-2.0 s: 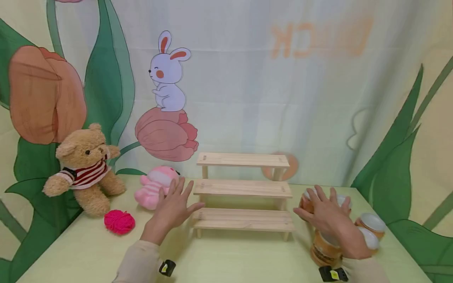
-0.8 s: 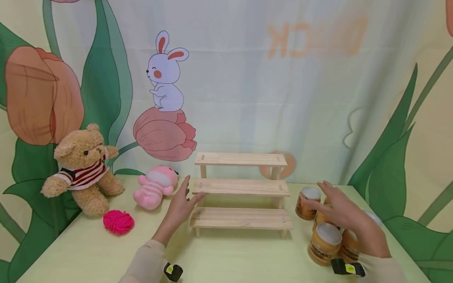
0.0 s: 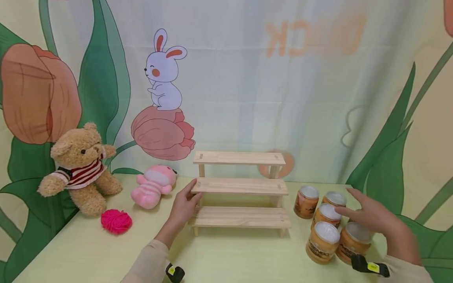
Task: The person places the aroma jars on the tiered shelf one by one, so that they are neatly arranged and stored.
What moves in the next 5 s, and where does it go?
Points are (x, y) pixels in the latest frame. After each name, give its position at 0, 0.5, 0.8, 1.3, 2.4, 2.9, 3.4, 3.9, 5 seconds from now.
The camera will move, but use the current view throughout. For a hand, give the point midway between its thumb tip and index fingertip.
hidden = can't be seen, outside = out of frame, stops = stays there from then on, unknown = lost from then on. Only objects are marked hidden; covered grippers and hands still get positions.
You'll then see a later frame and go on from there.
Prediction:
orange aroma jar with white lid: (364, 221) (364, 221) (363, 219) (361, 218) (368, 195) (319, 192) (272, 185) (249, 159) (226, 147)
right hand: (333, 193) (348, 203) (347, 204) (348, 206) (355, 178) (311, 175) (265, 172) (241, 149) (222, 139)

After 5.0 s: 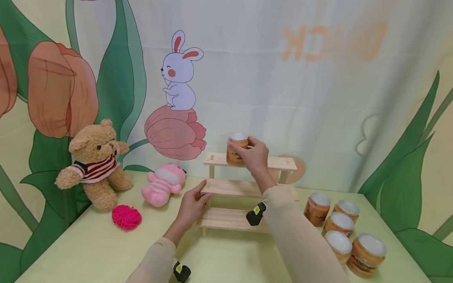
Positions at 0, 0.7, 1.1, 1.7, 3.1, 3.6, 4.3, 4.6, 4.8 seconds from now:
orange aroma jar with white lid: (367, 255) (367, 255) (367, 255) (367, 255) (367, 255) (370, 256) (382, 232) (374, 213) (360, 209)
right hand: (234, 141) (246, 144) (267, 156) (324, 179) (358, 224) (358, 238) (371, 216) (365, 200) (349, 196)

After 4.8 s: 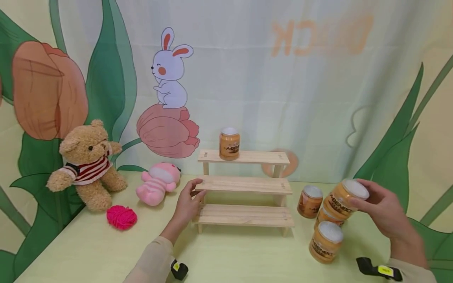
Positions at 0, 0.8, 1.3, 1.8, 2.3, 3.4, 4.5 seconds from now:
orange aroma jar with white lid: (346, 199) (289, 196) (271, 169) (270, 154) (267, 149) (264, 145) (264, 144)
right hand: (339, 187) (283, 181) (265, 158) (264, 145) (265, 139) (268, 139) (318, 171)

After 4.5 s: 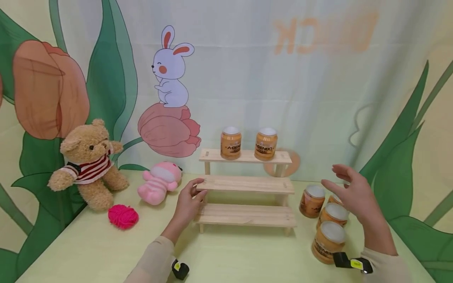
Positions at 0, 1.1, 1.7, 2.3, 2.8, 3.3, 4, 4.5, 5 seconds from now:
orange aroma jar with white lid: (335, 200) (340, 200) (344, 202) (347, 202) (354, 195) (348, 182) (284, 188) (254, 182) (238, 178)
right hand: (321, 170) (329, 188) (335, 191) (336, 193) (343, 183) (336, 170) (278, 174) (249, 170) (236, 167)

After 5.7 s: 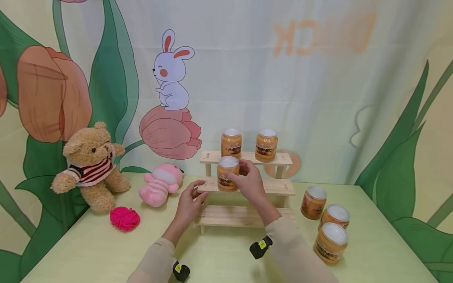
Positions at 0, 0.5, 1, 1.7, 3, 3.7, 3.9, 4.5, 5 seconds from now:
orange aroma jar with white lid: (335, 217) (335, 217) (335, 217) (335, 217) (338, 214) (339, 214) (341, 215) (352, 195) (313, 195)
right hand: (230, 164) (231, 164) (259, 165) (328, 174) (328, 204) (328, 203) (332, 203) (344, 186) (306, 183)

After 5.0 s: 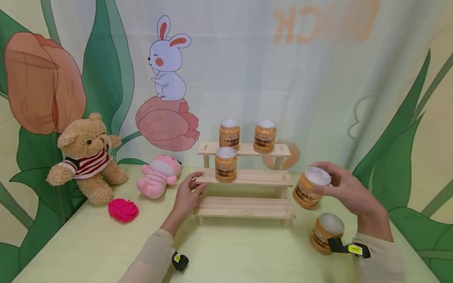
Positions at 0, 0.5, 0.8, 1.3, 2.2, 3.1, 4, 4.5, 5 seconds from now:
orange aroma jar with white lid: (311, 187) (279, 180) (269, 172) (265, 167) stops
orange aroma jar with white lid: (326, 233) (326, 233) (326, 233) (326, 233) (326, 233) (326, 233) (326, 233) (327, 219) (328, 216)
right hand: (304, 176) (272, 169) (263, 161) (262, 156) (263, 155) (295, 157) (323, 208) (315, 207) (316, 205)

